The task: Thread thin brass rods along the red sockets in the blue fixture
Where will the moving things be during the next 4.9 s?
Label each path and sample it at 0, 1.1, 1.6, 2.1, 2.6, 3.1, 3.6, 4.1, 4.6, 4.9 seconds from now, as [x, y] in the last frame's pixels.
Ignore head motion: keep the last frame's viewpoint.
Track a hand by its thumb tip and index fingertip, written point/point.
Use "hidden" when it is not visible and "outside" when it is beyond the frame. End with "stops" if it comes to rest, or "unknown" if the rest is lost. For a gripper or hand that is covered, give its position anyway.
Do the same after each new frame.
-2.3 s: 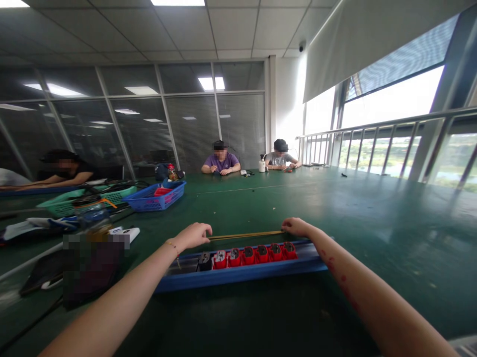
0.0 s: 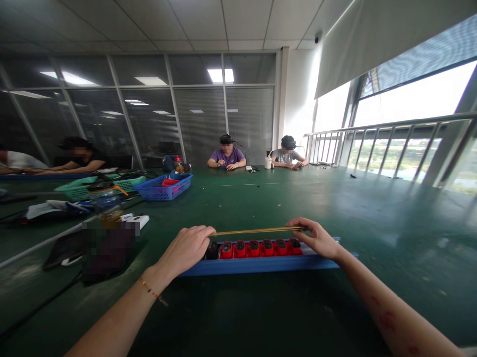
thin brass rod: [257, 230] [254, 240] [255, 236] [254, 240] [249, 240] [247, 227] stops
thin brass rod: [257, 231] [254, 243] [255, 240] [254, 241] [249, 242] [242, 243] [242, 242] [243, 240] [244, 240] [254, 234]
thin brass rod: [257, 231] [257, 246] [256, 242] [254, 242] [249, 243] stops
left hand: [209, 237]/[217, 237] [218, 237]/[216, 246] [217, 236]/[215, 243] [215, 241]/[213, 245] [208, 242]/[203, 251] [198, 223]/[201, 224] [211, 229]/[211, 229] [214, 232]/[215, 233] [213, 225]/[212, 228] [211, 235]/[212, 236]
right hand: [294, 232]/[288, 226] [296, 241]/[289, 242] [298, 232]/[293, 240] [299, 237]/[289, 237] [298, 237]/[294, 246] [299, 237]/[290, 229] [298, 236]/[302, 246] [298, 232]/[301, 240] [298, 231]/[303, 242] [302, 219]/[303, 231]

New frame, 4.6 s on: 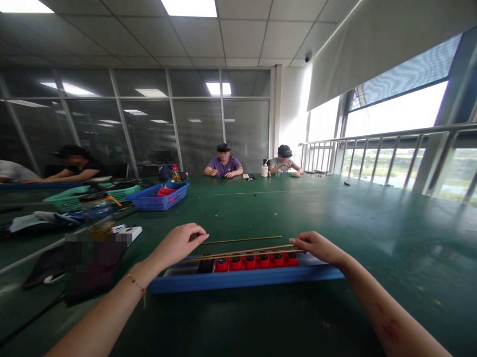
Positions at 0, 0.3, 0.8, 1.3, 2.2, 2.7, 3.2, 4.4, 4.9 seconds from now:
thin brass rod: [243, 239] [243, 239] [243, 239] [243, 239] [243, 239] [247, 240] [242, 241] [245, 249] [244, 253]
thin brass rod: [240, 251] [250, 244] [257, 236] [243, 241] [241, 241] [246, 243] [242, 242] [246, 250] [246, 253]
thin brass rod: [241, 255] [241, 255] [241, 255] [250, 252] [241, 237] [247, 242] [242, 243] [246, 251] [245, 255]
left hand: [208, 236]/[208, 239] [207, 246]/[207, 248] [196, 236]/[199, 232] [203, 255]/[203, 255] [194, 239]/[196, 241] [211, 247]/[213, 242] [201, 244]/[209, 243] [207, 245]/[204, 253] [208, 249]/[206, 257]
right hand: [294, 241]/[300, 252] [298, 228]/[299, 240] [304, 222]/[304, 234] [282, 241]/[288, 241] [280, 239]/[279, 239] [283, 235]/[284, 237] [281, 240]/[275, 239] [288, 243]/[287, 249] [287, 248]/[285, 251]

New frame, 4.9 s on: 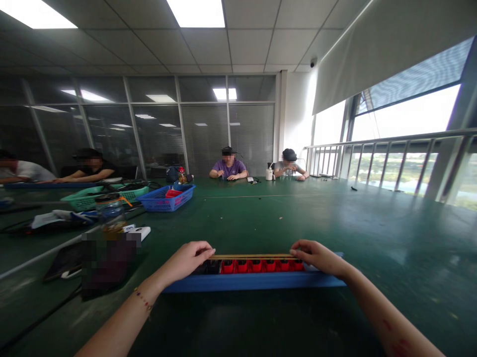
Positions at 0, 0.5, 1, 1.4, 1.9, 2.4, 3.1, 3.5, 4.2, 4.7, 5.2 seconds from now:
thin brass rod: [253, 255] [254, 253] [260, 244] [259, 244] [249, 243] [253, 243] stops
thin brass rod: [253, 256] [253, 257] [259, 257] [259, 255] [258, 256] [260, 249] [252, 245] stops
thin brass rod: [253, 257] [253, 259] [259, 261] [257, 260] [257, 260] [257, 260] [257, 260] [257, 260] [255, 244] stops
left hand: [216, 250]/[214, 258] [215, 252]/[212, 258] [215, 253]/[214, 251] [215, 254]/[213, 255] [211, 255]/[213, 260] [209, 243]/[209, 245] [220, 248]/[218, 248] [219, 243]/[217, 247] [212, 240]/[212, 242] [220, 247]/[221, 246] [218, 247]/[222, 248]
right hand: [294, 252]/[291, 255] [296, 253]/[293, 254] [307, 234]/[306, 242] [299, 241]/[300, 245] [293, 241]/[287, 242] [292, 242]/[287, 241] [285, 246]/[284, 244] [290, 243]/[285, 244] [291, 235]/[285, 231] [286, 244]/[283, 244] [290, 245]/[284, 242]

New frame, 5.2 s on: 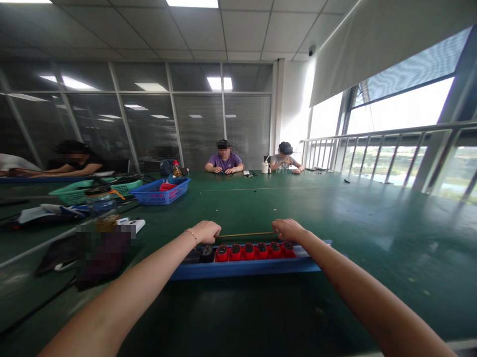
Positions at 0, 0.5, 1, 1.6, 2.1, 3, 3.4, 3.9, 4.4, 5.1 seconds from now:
thin brass rod: [247, 234] [247, 230] [246, 240] [246, 244] [248, 243] [249, 241] [251, 237] [248, 232] [244, 232] [245, 233]
thin brass rod: [247, 235] [247, 232] [247, 241] [247, 245] [249, 244] stops
thin brass rod: [247, 235] [247, 231] [246, 242] [247, 245] [248, 245] [249, 247] [252, 247] [248, 247] stops
left hand: [212, 238]/[216, 238] [209, 234]/[214, 226] [213, 238]/[212, 239] [212, 240]/[212, 244] [212, 239]/[211, 245] [211, 240]/[212, 245] [212, 240]/[213, 239] [208, 242]/[207, 248] [206, 245]/[207, 246] [204, 239]/[202, 242]
right hand: [282, 234]/[277, 231] [289, 233]/[285, 228] [283, 235]/[285, 239] [284, 240]/[285, 240] [287, 240]/[285, 241] [289, 239]/[285, 240] [294, 232]/[292, 236] [286, 229]/[285, 231] [285, 230]/[279, 233] [285, 233]/[278, 235]

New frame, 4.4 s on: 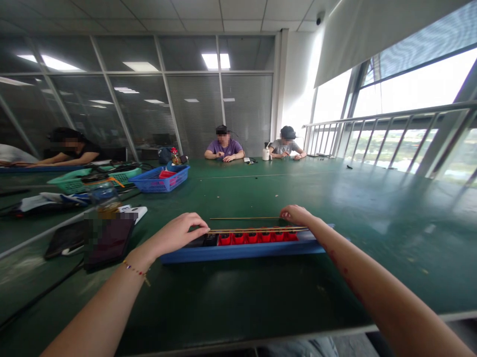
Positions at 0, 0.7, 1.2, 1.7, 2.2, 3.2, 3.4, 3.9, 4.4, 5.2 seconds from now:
thin brass rod: [246, 218] [247, 219] [247, 219] [247, 219] [247, 219] [250, 218] [250, 219] [250, 206] [248, 223] [248, 228]
thin brass rod: [256, 229] [254, 227] [252, 220] [248, 220] [246, 221] [250, 219] [250, 220] [250, 207] [248, 224] [248, 229]
thin brass rod: [254, 231] [254, 231] [254, 231] [254, 231] [254, 229] [251, 220] [250, 220] [250, 207] [248, 224] [249, 230]
left hand: [209, 230]/[209, 232] [206, 225]/[204, 228] [214, 219]/[212, 220] [221, 218]/[219, 222] [208, 231]/[208, 235] [220, 221]/[224, 219] [217, 221]/[222, 222] [212, 212]/[218, 211] [210, 218]/[210, 221] [212, 225]/[212, 232]
right hand: [287, 216]/[281, 219] [287, 218]/[280, 220] [281, 212]/[279, 209] [284, 216]/[278, 219] [285, 216]/[277, 219] [284, 219]/[277, 219] [284, 220]/[277, 219] [288, 210]/[280, 208] [290, 219]/[287, 223] [289, 224]/[291, 227]

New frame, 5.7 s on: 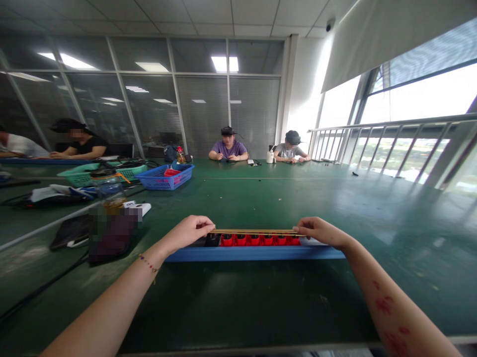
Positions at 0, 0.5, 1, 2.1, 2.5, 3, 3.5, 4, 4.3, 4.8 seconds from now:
thin brass rod: [254, 230] [261, 220] [255, 217] [249, 220] stops
thin brass rod: [254, 233] [258, 231] [254, 231] [253, 220] [248, 216] [252, 221] stops
thin brass rod: [254, 234] [258, 233] [253, 233] [253, 233] [253, 233] [251, 232] [257, 227] [256, 220] [250, 225] [246, 225]
left hand: [215, 226]/[215, 232] [215, 226]/[216, 229] [208, 225]/[209, 228] [199, 210]/[201, 211] [202, 207]/[202, 209] [214, 223]/[212, 224] [213, 220]/[212, 221] [203, 217]/[202, 220] stops
right hand: [296, 230]/[299, 236] [310, 206]/[310, 216] [295, 212]/[297, 216] [292, 219]/[284, 218] [296, 210]/[292, 206] [310, 236]/[305, 231] [310, 224]/[309, 231] [304, 216]/[305, 224] [292, 225]/[295, 225] [287, 223]/[278, 219]

